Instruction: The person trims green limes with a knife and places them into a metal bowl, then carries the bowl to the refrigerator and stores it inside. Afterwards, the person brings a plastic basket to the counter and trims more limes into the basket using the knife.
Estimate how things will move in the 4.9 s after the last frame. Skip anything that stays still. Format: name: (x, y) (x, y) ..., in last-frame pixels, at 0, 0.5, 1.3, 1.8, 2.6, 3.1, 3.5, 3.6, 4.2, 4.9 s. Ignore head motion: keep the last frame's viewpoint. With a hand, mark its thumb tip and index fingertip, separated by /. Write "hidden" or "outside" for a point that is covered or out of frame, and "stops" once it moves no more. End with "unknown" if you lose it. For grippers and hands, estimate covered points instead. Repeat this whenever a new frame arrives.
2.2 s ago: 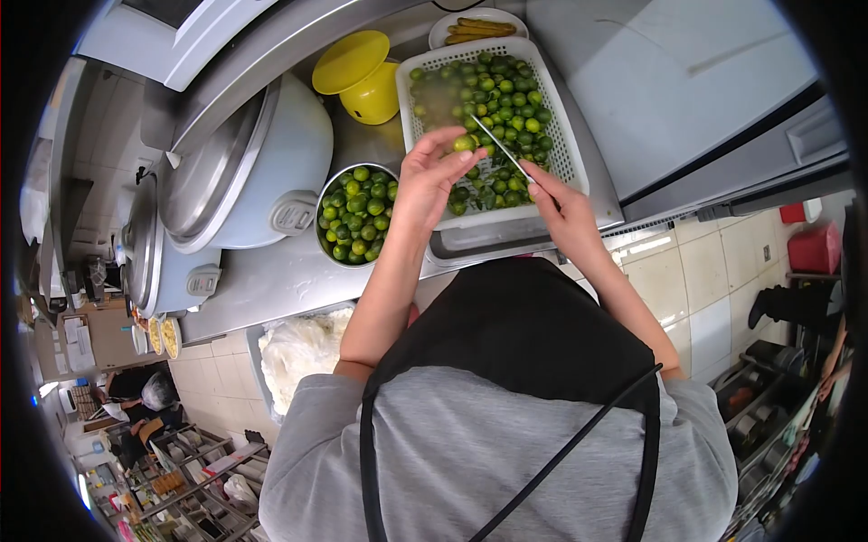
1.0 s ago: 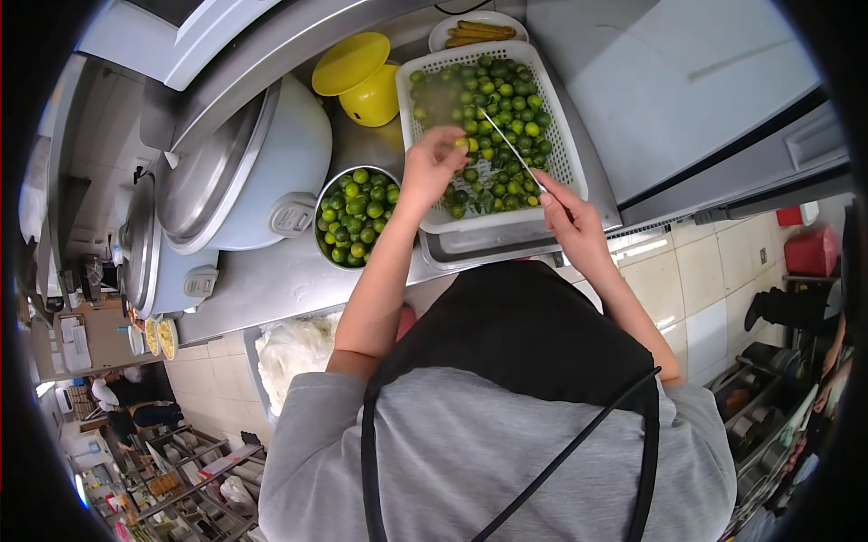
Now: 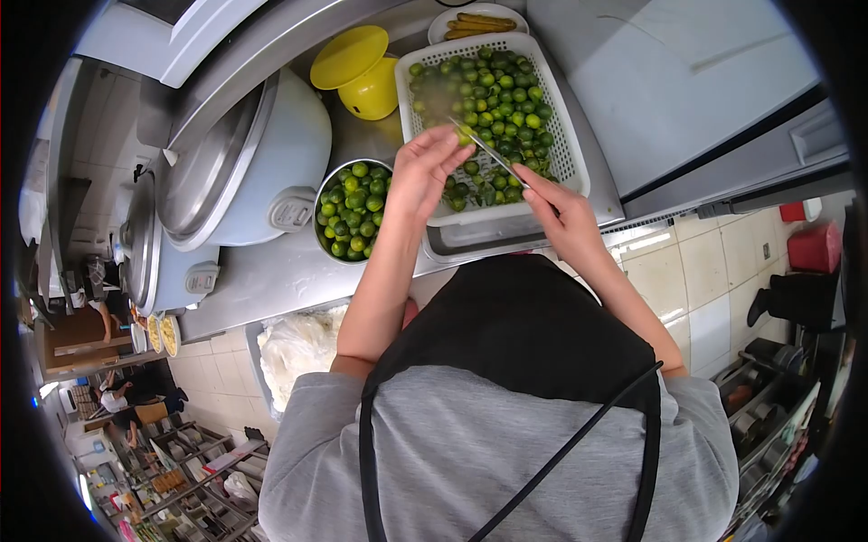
small steel knife: (502, 163) (546, 166) (505, 176) (515, 151) (495, 169) (501, 163) (482, 170) (472, 168) (493, 179) (493, 179)
metal bowl of limes: (355, 210) (355, 210) (355, 210) (355, 210) (355, 210) (355, 210) (355, 210) (353, 207) (345, 270) (689, 368)
small green lime: hidden hidden (461, 148) (513, 183) (459, 157) hidden hidden hidden hidden hidden
left hand: (450, 136)/(455, 126) (469, 163)/(466, 146) (459, 151)/(460, 136) (511, 193)/(510, 174) (460, 163)/(460, 148) (315, 194)/(313, 188) (307, 242)/(305, 238) (315, 243)/(315, 236) (319, 283)/(321, 260) (619, 326)/(645, 302)
right hand: (529, 193)/(521, 167) (570, 200)/(563, 175) (533, 209)/(525, 184) (535, 181)/(529, 160) (520, 199)/(512, 176) (530, 178)/(515, 154) (507, 170)/(496, 149) (487, 189)/(475, 169) (395, 268)/(407, 257) (693, 396)/(700, 396)

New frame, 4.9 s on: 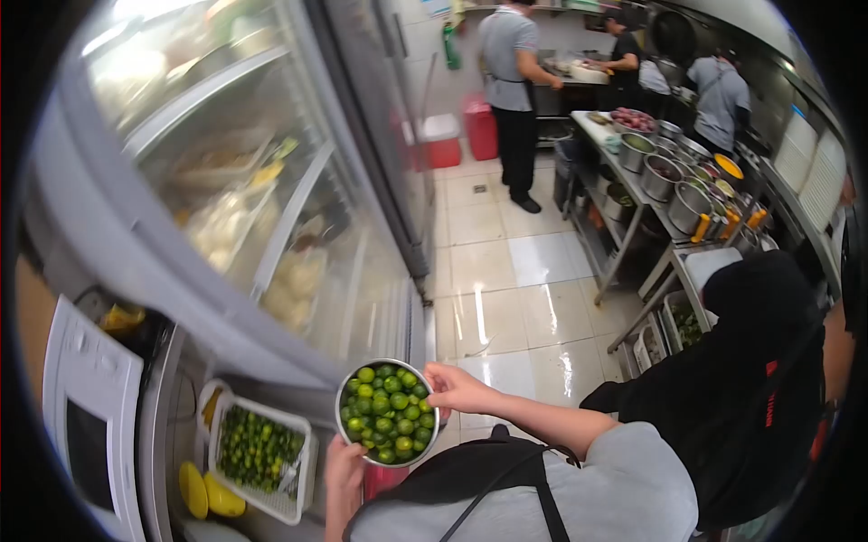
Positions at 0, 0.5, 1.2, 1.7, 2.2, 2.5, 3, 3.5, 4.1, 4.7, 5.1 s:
metal bowl of limes: (388, 412) (480, 259) (468, 164) (441, 141) (440, 111) (441, 95) (431, 75) (424, 84) (423, 93) stops
glass refrigerator door: hidden hidden (418, 63) (418, 63) (418, 63) (418, 63) (418, 63) (418, 63) (400, 45) (421, 50) (439, 51)
left hand: (364, 450)/(360, 423) (443, 281)/(447, 266) (444, 169)/(446, 163) (429, 146)/(426, 144) (429, 114)/(427, 114) (432, 97)/(431, 97) (423, 75)/(421, 75) (420, 85)/(417, 85) (420, 94)/(417, 94) stops
right hand: (426, 400)/(431, 391) (526, 242)/(525, 249) (580, 245)/(584, 251) (513, 139)/(516, 139) (476, 118)/(478, 120) (455, 82)/(457, 82) (428, 38)/(428, 37) (396, 30)/(394, 27) (386, 39)/(385, 39) (422, 34)/(423, 30) (440, 36)/(446, 28)

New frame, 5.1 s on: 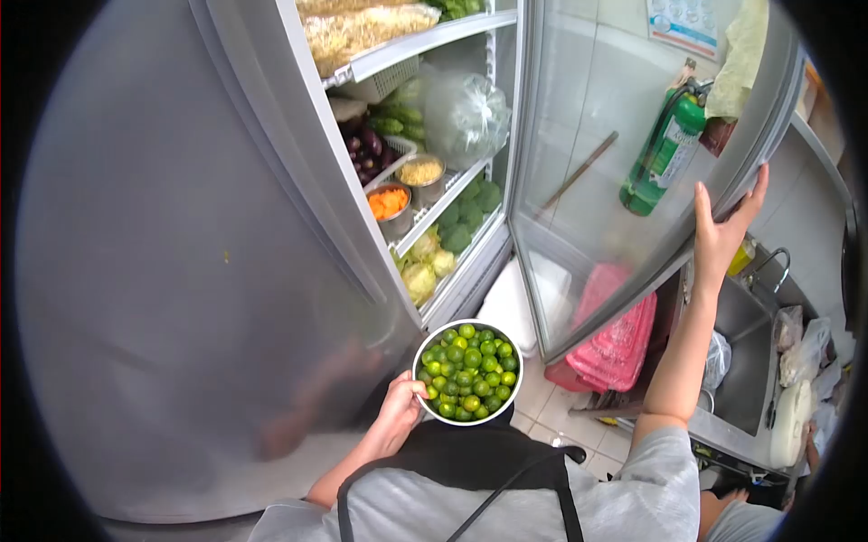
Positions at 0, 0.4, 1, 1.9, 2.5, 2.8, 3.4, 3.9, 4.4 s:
metal bowl of limes: (468, 373) (486, 320) (523, 161) outside outside outside outside hidden hidden
glass refrigerator door: (637, 169) (648, 93) (648, 93) (648, 93) (648, 93) (648, 93) (575, 149) (439, 103) (367, 125)
left hand: (427, 390)/(424, 376) (441, 337)/(435, 325) (443, 198)/(442, 198) (459, 293)/(459, 293) (471, 292)/(469, 293) (462, 342)/(461, 342) (387, 471)/(392, 474) (394, 513)/(398, 518) outside
right hand: (701, 182)/(760, 165) (516, 360)/(532, 335) (561, 183)/(584, 182) outside outside (755, 209)/(769, 178) (603, 147)/(649, 107) (324, 119)/(342, 65) (436, 463)/(395, 472)

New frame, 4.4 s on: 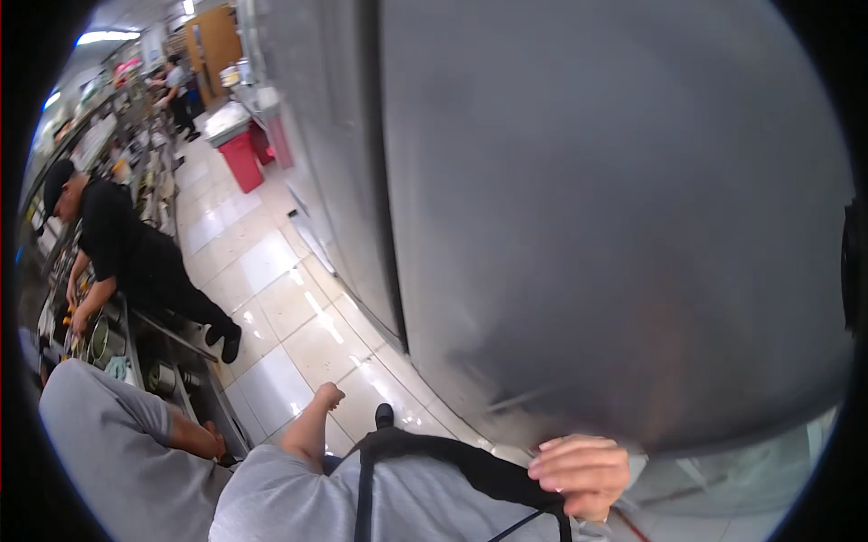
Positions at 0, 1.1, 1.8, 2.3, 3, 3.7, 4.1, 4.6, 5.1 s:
left hand: (342, 395)/(338, 402) (199, 293)/(200, 298) (202, 220)/(202, 226) (182, 232)/(181, 239) (166, 214)/(164, 218) (162, 188)/(161, 193) (161, 168)/(160, 172) (162, 156)/(161, 160) (164, 161)/(163, 164)
right hand: (570, 513)/(546, 480) (270, 208)/(267, 213) (217, 158)/(219, 158) (222, 137)/(227, 135) (191, 137)/(193, 138) (178, 119)/(180, 119) (185, 116)/(187, 115) (189, 110)/(191, 110) (195, 126)/(196, 127)

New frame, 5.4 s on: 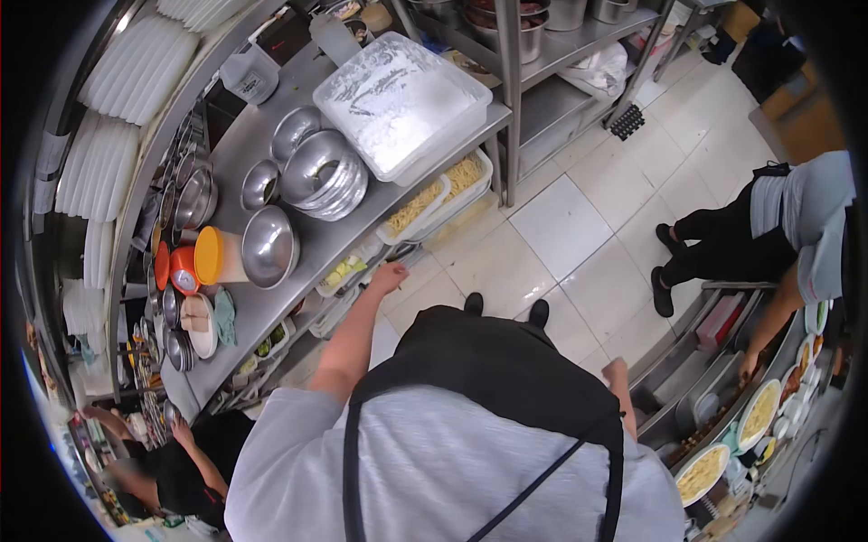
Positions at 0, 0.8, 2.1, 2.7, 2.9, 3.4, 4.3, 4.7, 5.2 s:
empty steel mixing bowl: (270, 247) (270, 247) (279, 235) (282, 228) (281, 218) stops
left hand: (409, 276)/(404, 274) (446, 411)/(442, 415) (387, 423)/(391, 425) (372, 409)/(375, 411) (387, 420)/(391, 421) (443, 433)/(448, 433) (429, 442)/(435, 441) (476, 422)/(482, 419) (464, 416)/(469, 412)
right hand: (602, 369)/(609, 367) (550, 260)/(548, 254) (286, 251)/(295, 243) (279, 254)/(292, 253) (295, 303)/(306, 301) (352, 364)/(348, 357) (356, 340)/(358, 332) (340, 330)/(336, 320) (331, 323)/(328, 313)

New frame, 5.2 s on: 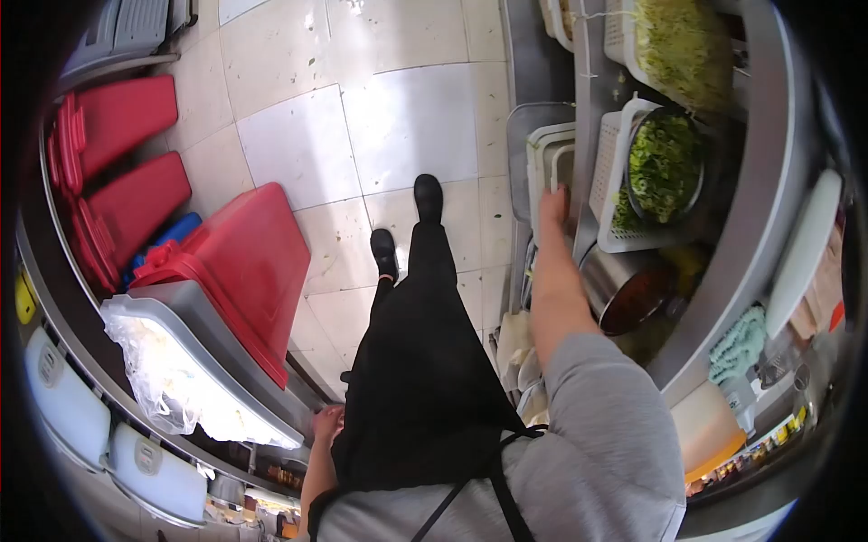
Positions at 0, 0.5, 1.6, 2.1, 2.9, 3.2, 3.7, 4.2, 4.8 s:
empty white plastic basket: (559, 183) (513, 215) (375, 383) (75, 368) hidden (70, 404) (49, 364) (45, 355) hidden
left hand: (341, 408)/(344, 408) (333, 386)/(335, 385) (270, 439)/(300, 402) (158, 479)/(118, 434) (87, 424)/(81, 414) (68, 409)/(83, 416) (66, 416)/(83, 402) unknown
right hand: (537, 190)/(552, 183) (456, 235)/(460, 207) (404, 516)/(361, 514) unknown

